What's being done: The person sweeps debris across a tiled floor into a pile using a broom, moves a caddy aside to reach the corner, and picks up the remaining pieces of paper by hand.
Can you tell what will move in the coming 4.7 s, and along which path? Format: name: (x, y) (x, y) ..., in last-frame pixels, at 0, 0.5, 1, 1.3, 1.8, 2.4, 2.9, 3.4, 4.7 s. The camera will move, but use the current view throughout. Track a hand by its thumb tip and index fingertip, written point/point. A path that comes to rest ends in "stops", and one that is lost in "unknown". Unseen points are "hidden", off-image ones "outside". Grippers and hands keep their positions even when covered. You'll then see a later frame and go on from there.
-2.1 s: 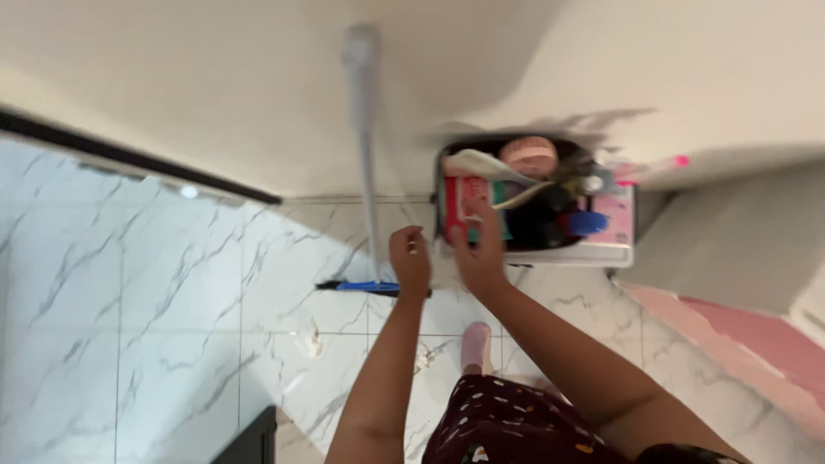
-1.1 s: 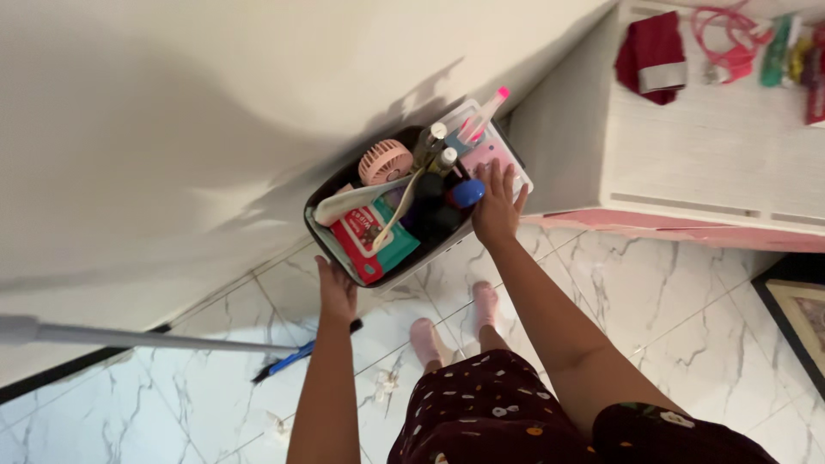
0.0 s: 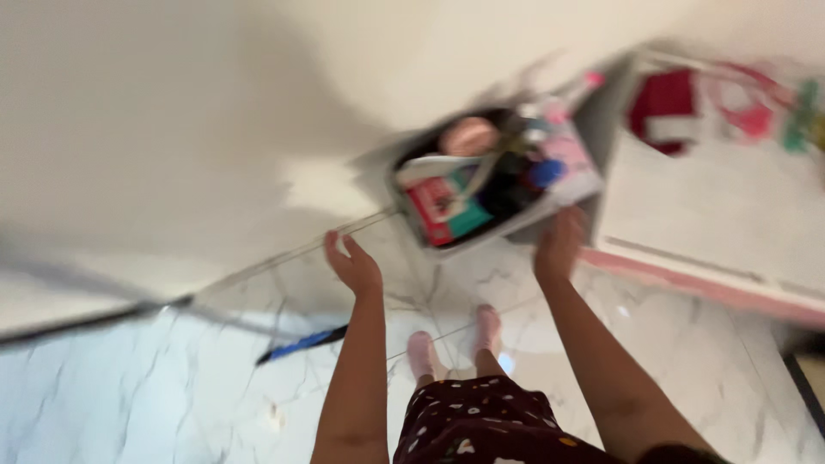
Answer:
broom with blue head and pale handle: (155, 300) (140, 276) outside outside outside outside (296, 419) (248, 425) outside
left hand: (353, 234)/(333, 227) (141, 276)/(86, 301) outside outside outside outside outside outside outside
right hand: (547, 229)/(560, 205) (371, 328)/(363, 299) outside outside (424, 451)/(427, 447) (337, 450)/(347, 447) (308, 409)/(317, 404) (244, 432)/(249, 423) outside

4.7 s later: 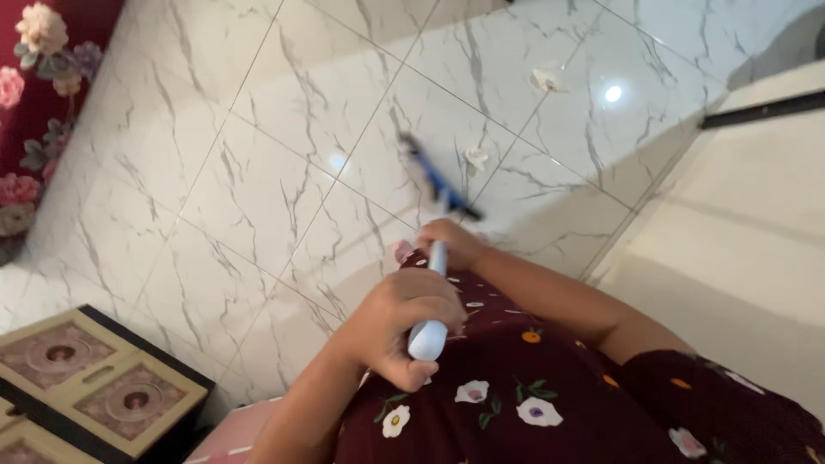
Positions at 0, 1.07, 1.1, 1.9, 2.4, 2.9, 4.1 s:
broom with blue head and pale handle: (438, 255) (281, 193) (277, 188) outside outside outside outside
left hand: (436, 366)/(450, 329) (177, 249)/(204, 241) (166, 240)/(195, 236) outside outside outside outside
right hand: (421, 242)/(434, 255) (310, 198)/(324, 197) (311, 193)/(326, 193) (265, 27)/(281, 34) outside outside outside

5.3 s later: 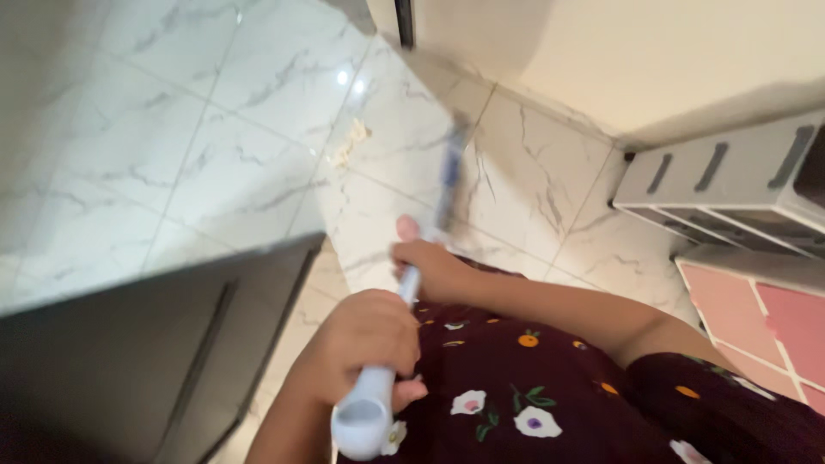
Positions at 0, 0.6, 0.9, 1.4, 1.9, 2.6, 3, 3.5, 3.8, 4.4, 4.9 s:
broom with blue head and pale handle: (410, 281) (373, 141) (381, 144) (435, 142) (381, 173) (286, 196) (258, 139) outside (201, 23) (153, 36) (101, 3)
left hand: (415, 383)/(391, 373) (382, 142)/(375, 150) (392, 153)/(376, 163) (506, 152)/(483, 160) (447, 179)/(430, 188) (324, 208)/(307, 222) (290, 113)/(277, 122) outside outside outside outside
right hand: (399, 271)/(406, 274) (373, 166)/(379, 160) (383, 172)/(391, 167) (431, 172)/(436, 161) (372, 195)/(378, 190) (296, 211)/(307, 203) (270, 168)/(279, 158) (296, 38)/(296, 29) (240, 76)/(245, 69) (201, 90)/(207, 73) (179, 44)/(174, 37)

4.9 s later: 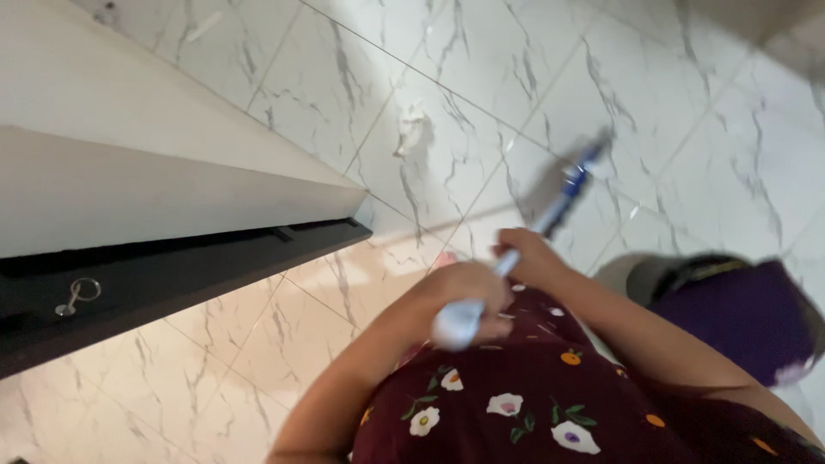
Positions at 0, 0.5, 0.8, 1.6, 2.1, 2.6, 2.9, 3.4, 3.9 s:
broom with blue head and pale handle: (508, 260) (509, 186) (515, 270) (444, 287) (473, 276) (515, 254) (500, 204) (463, 189) (454, 129)
left hand: (499, 338)/(478, 324) (593, 233)/(563, 238) (636, 359)/(580, 357) (516, 290)/(499, 308) (536, 288)/(520, 306) (625, 335)/(573, 322) (578, 229)/(549, 241) (526, 206)/(489, 217) (484, 180)/(455, 173)
right hand: (494, 263)/(503, 257) (477, 189)/(491, 191) (491, 283)/(508, 267) (425, 288)/(440, 282) (458, 284)/(463, 274) (499, 265)/(503, 244) (479, 215)/(489, 208) (447, 203)/(458, 202) (461, 159)/(464, 148)

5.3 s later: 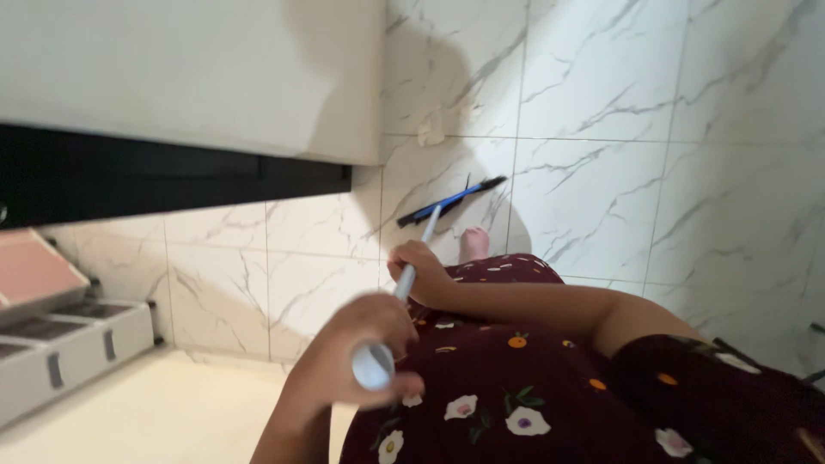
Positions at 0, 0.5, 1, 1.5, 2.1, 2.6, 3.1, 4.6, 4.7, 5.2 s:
broom with blue head and pale handle: (406, 281) (383, 277) (424, 226) (442, 213) (569, 155) (569, 122) (556, 13) (546, 113) (540, 135) (532, 55)
left hand: (420, 389)/(392, 360) (382, 392)/(360, 382) (426, 323)/(412, 311) (460, 303)/(445, 293) (479, 211)/(468, 149) (445, 98)/(433, 74) (462, 94)/(446, 84) (464, 133)/(456, 129) (463, 134)/(455, 132) (460, 138)/(456, 138)
right hand: (391, 269)/(400, 274) (384, 251)/(390, 254) (421, 200)/(429, 204) (429, 197)/(439, 208) (559, 143)/(577, 123) (559, 139)/(554, 128) (549, 19)/(550, 12) (536, 106)/(532, 118) (536, 128)/(534, 140) (530, 47)/(534, 63)

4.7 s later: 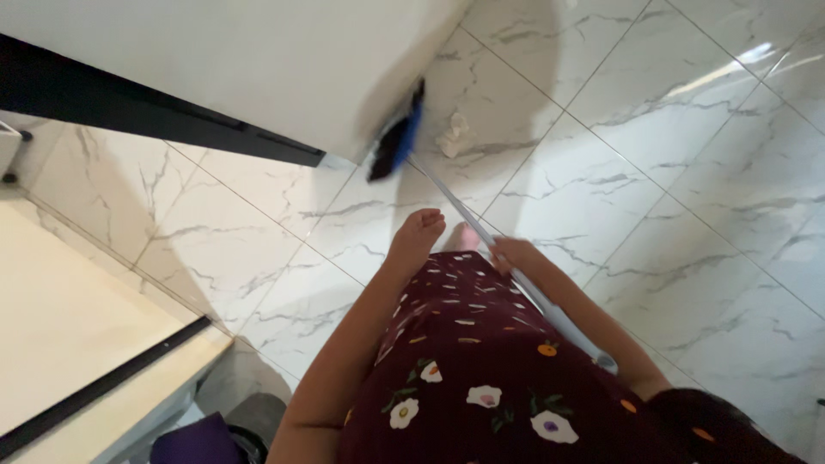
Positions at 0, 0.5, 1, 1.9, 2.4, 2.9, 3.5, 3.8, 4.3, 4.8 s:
broom with blue head and pale handle: (496, 250) (528, 187) (553, 223) (617, 68) outside hidden hidden hidden hidden hidden
smaller crumpled white tissue: (459, 125) (459, 125) (459, 125) (459, 125) (459, 125) (459, 125) (459, 125) (464, 96) (475, 108) hidden
left hand: (440, 222)/(435, 211) (436, 227)/(433, 218) (447, 222)/(443, 214) (429, 208)/(425, 205) (427, 202)/(425, 200) (439, 176)/(437, 178) (442, 183)/(440, 181) (456, 178)/(453, 182) (467, 195)/(456, 182) (448, 187)/(449, 180)
right hand: (497, 244)/(490, 250) (531, 179)/(526, 193) (553, 212)/(559, 220) (626, 45)/(623, 48) outside unknown

